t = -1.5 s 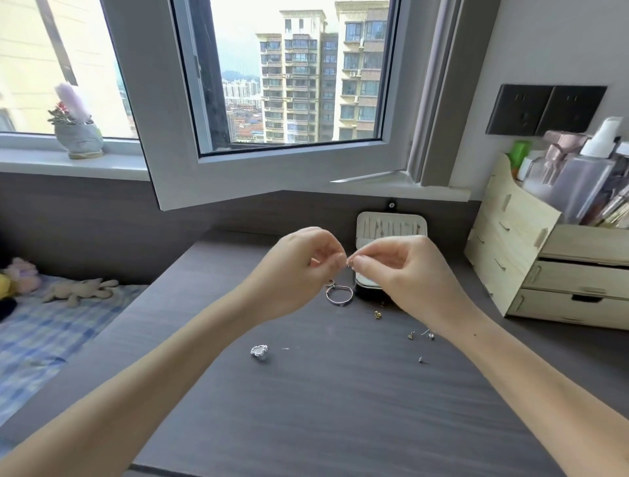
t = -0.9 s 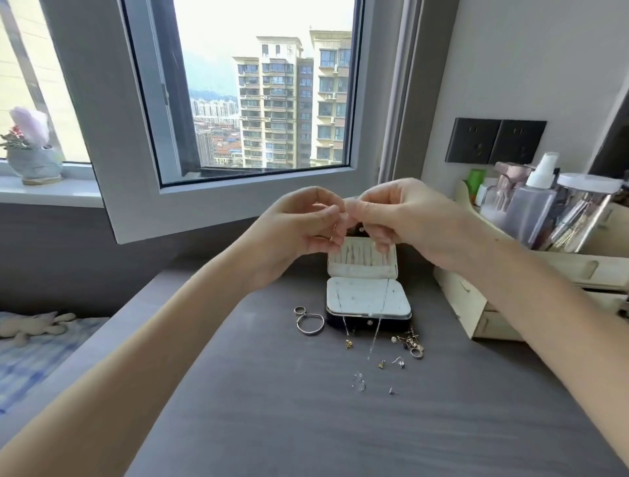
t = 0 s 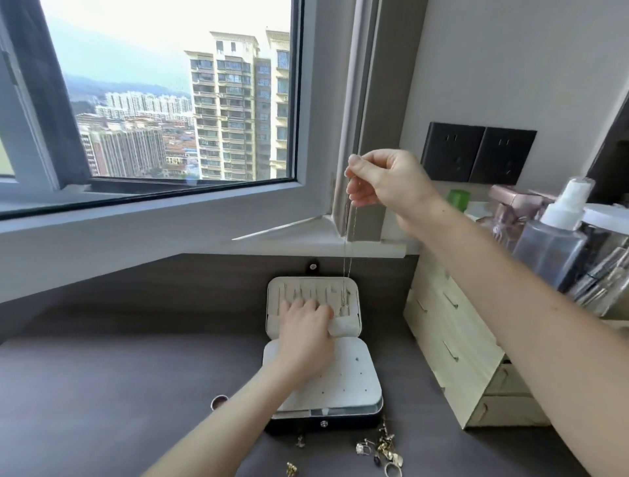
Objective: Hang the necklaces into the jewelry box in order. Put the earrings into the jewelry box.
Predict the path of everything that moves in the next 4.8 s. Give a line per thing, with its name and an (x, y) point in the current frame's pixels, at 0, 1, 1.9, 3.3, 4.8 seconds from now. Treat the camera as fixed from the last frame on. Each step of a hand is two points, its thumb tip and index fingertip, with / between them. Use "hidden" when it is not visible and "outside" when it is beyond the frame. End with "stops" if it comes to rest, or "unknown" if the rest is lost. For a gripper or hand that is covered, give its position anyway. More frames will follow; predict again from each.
thin silver pendant necklace: (349, 251) (337, 288) (333, 301) hidden hidden
left hand: (319, 324)/(328, 313) (329, 332)/(333, 332) (322, 330)/(321, 330) (293, 307)/(313, 305) (258, 379)/(255, 387)
right hand: (349, 158)/(346, 178) (338, 248)/(337, 262) (340, 293)/(348, 299) (337, 407)/(349, 394) (340, 395)/(339, 400)

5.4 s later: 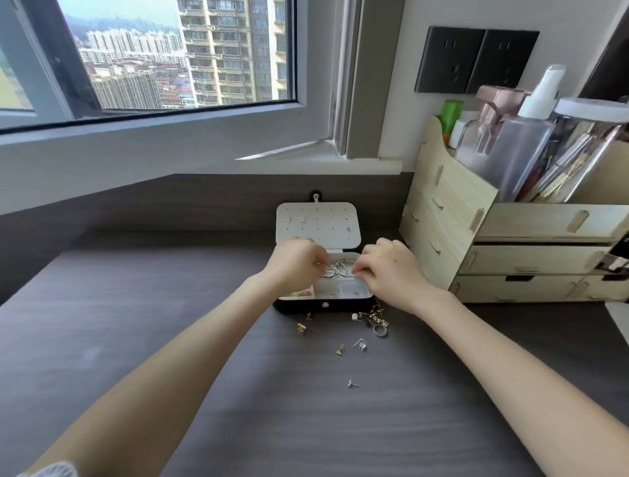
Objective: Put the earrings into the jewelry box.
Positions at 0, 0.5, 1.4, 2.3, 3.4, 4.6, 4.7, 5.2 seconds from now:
silver band ring: (380, 329) (342, 305) (284, 268) (283, 270) (283, 270) (283, 270) (283, 270) hidden
silver hook earring: (361, 344) (361, 344) (361, 344) (361, 344) (354, 338) (303, 203) (302, 207) (296, 213)
left hand: (323, 260)/(328, 262) (268, 278)/(276, 279) (253, 277)/(268, 260) (254, 283)/(275, 262) (302, 290)/(315, 289) (272, 222)/(277, 204) (272, 223)/(277, 206) (275, 225)/(286, 214)
right hand: (355, 266)/(351, 269) (366, 325)/(368, 324) (280, 254)/(283, 259) (293, 255)/(299, 261) (357, 326)/(357, 333) (322, 202)/(329, 207) (319, 210)/(325, 210) (307, 218)/(336, 218)

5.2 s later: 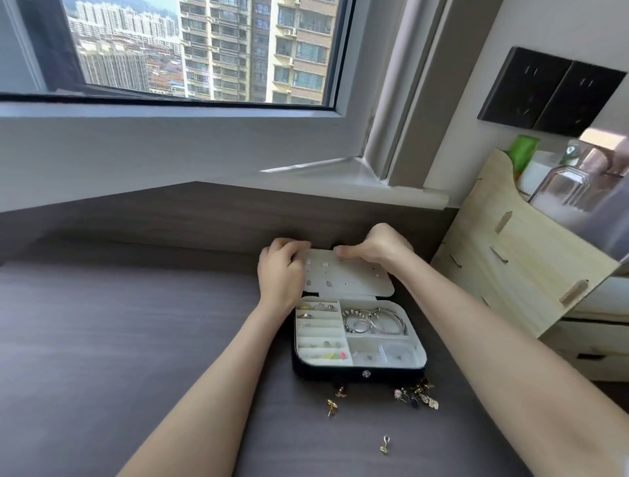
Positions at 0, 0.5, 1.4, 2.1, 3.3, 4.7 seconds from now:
black jewelry box with white earring panel: (354, 320) (354, 320) (354, 316) (307, 311) (302, 311) (308, 347)
silver hook earring: (360, 266) (397, 317) stops
bunch of assorted earrings: (417, 395) (417, 395) (417, 395) (393, 436) hidden outside
left hand: (292, 252)/(305, 239) (285, 256)/(299, 242) (299, 280)/(298, 283) (249, 281)/(247, 282) (250, 281)/(246, 284) (250, 311)/(237, 303)
right hand: (331, 248)/(367, 252) (386, 291)/(401, 311) (433, 385)/(430, 382) (397, 419)/(359, 407) (336, 443)/(319, 430) (405, 364)/(387, 362)

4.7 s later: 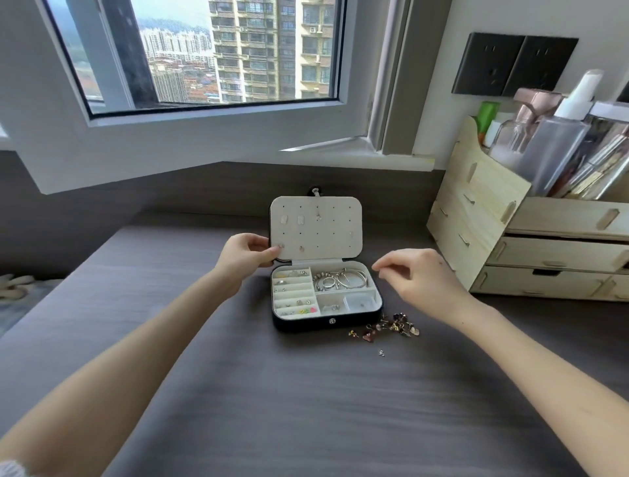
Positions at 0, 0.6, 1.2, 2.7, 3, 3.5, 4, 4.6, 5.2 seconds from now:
black jewelry box with white earring panel: (321, 270) (314, 287) (301, 301) stops
gold stud earring: (353, 334) (353, 334) (364, 336) (274, 245) (286, 243) (278, 228) (290, 239) (288, 222) (260, 236)
left hand: (280, 247)/(271, 245) (271, 258)/(268, 254) (252, 280)/(246, 276) (279, 240)/(278, 250) (282, 241)/(282, 247) (265, 221)/(269, 231) (234, 230)/(237, 237) (244, 227)/(246, 233) (240, 214)/(243, 222)
right hand: (383, 268)/(371, 268) (384, 325)/(381, 326) (360, 330)/(370, 335) (267, 244)/(271, 245) (282, 239)/(281, 238) (276, 221)/(276, 223) (300, 239)/(297, 251) (288, 213)/(284, 219) (255, 231)/(254, 234)

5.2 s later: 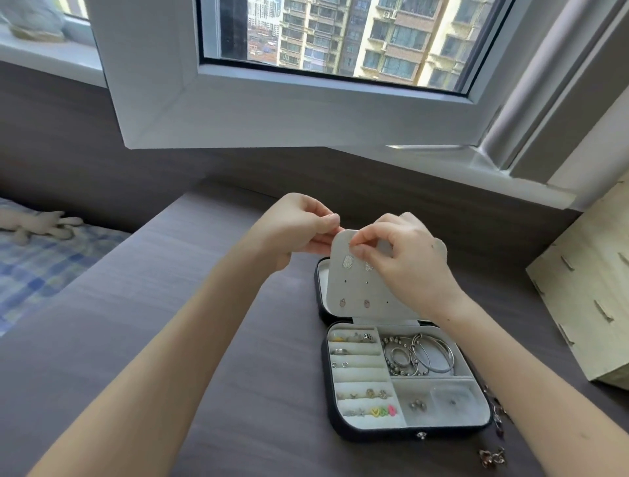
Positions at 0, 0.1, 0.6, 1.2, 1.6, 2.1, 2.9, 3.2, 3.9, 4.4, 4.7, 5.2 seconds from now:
gold stud earring: (351, 247) (350, 247) (358, 270) (372, 306) (376, 310) (380, 314) hidden hidden (370, 269) stops
black and rose-gold clover earring: (486, 457) (486, 457) (486, 457) (486, 457) (486, 457) (486, 457) (486, 457) (486, 457) (402, 304) (357, 284) (356, 285) (356, 294)
left hand: (336, 217)/(339, 228) (338, 216)/(339, 227) (348, 238)/(349, 248) (372, 292)/(374, 298) (375, 293)/(378, 300) (377, 297)/(378, 300) (370, 266)/(369, 262) (358, 246)/(358, 251) (354, 269)/(357, 275) (358, 273)/(360, 278) (353, 280)/(355, 285) (358, 274)/(360, 282)
right hand: (352, 243)/(350, 246) (350, 242)/(349, 245) (359, 248)/(364, 249) (374, 296)/(385, 292) (379, 296)/(387, 293) (382, 297)/(388, 297) (400, 269)/(400, 253) (498, 458)/(494, 453) (407, 305)/(413, 312) (357, 286)/(356, 281) (355, 290)/(358, 289) (359, 298)/(359, 296)

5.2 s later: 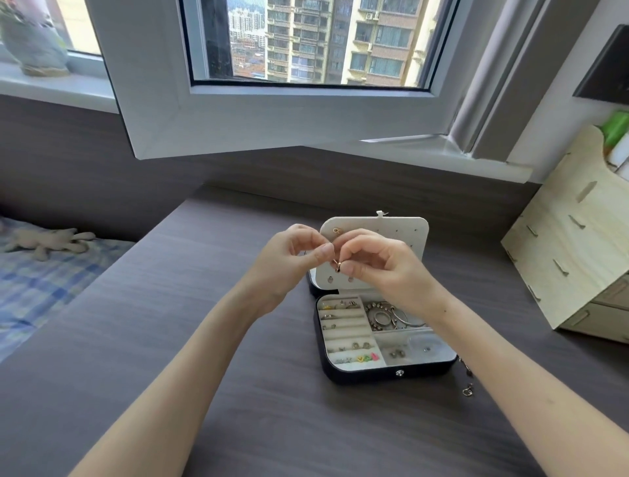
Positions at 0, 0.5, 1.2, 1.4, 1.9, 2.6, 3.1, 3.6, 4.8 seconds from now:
black and rose-gold clover earring: (336, 265) (335, 263) (334, 265) (334, 268) (340, 290) (338, 290) (338, 290) (337, 278) (329, 255)
left hand: (336, 247)/(338, 254) (309, 233)/(315, 242) (317, 241)/(324, 249) (320, 246)/(327, 255) (337, 273)/(341, 279) (338, 277)/(342, 282) (343, 278)/(342, 284) (328, 254)/(342, 264) (323, 255)/(310, 239)
right hand: (338, 267)/(338, 264) (337, 259)/(337, 261) (332, 261)/(363, 236) (331, 262)/(355, 211) (340, 280)/(371, 282) (340, 279)/(373, 280) (339, 276)/(374, 280) (337, 265)/(364, 256) (455, 339)/(449, 336)

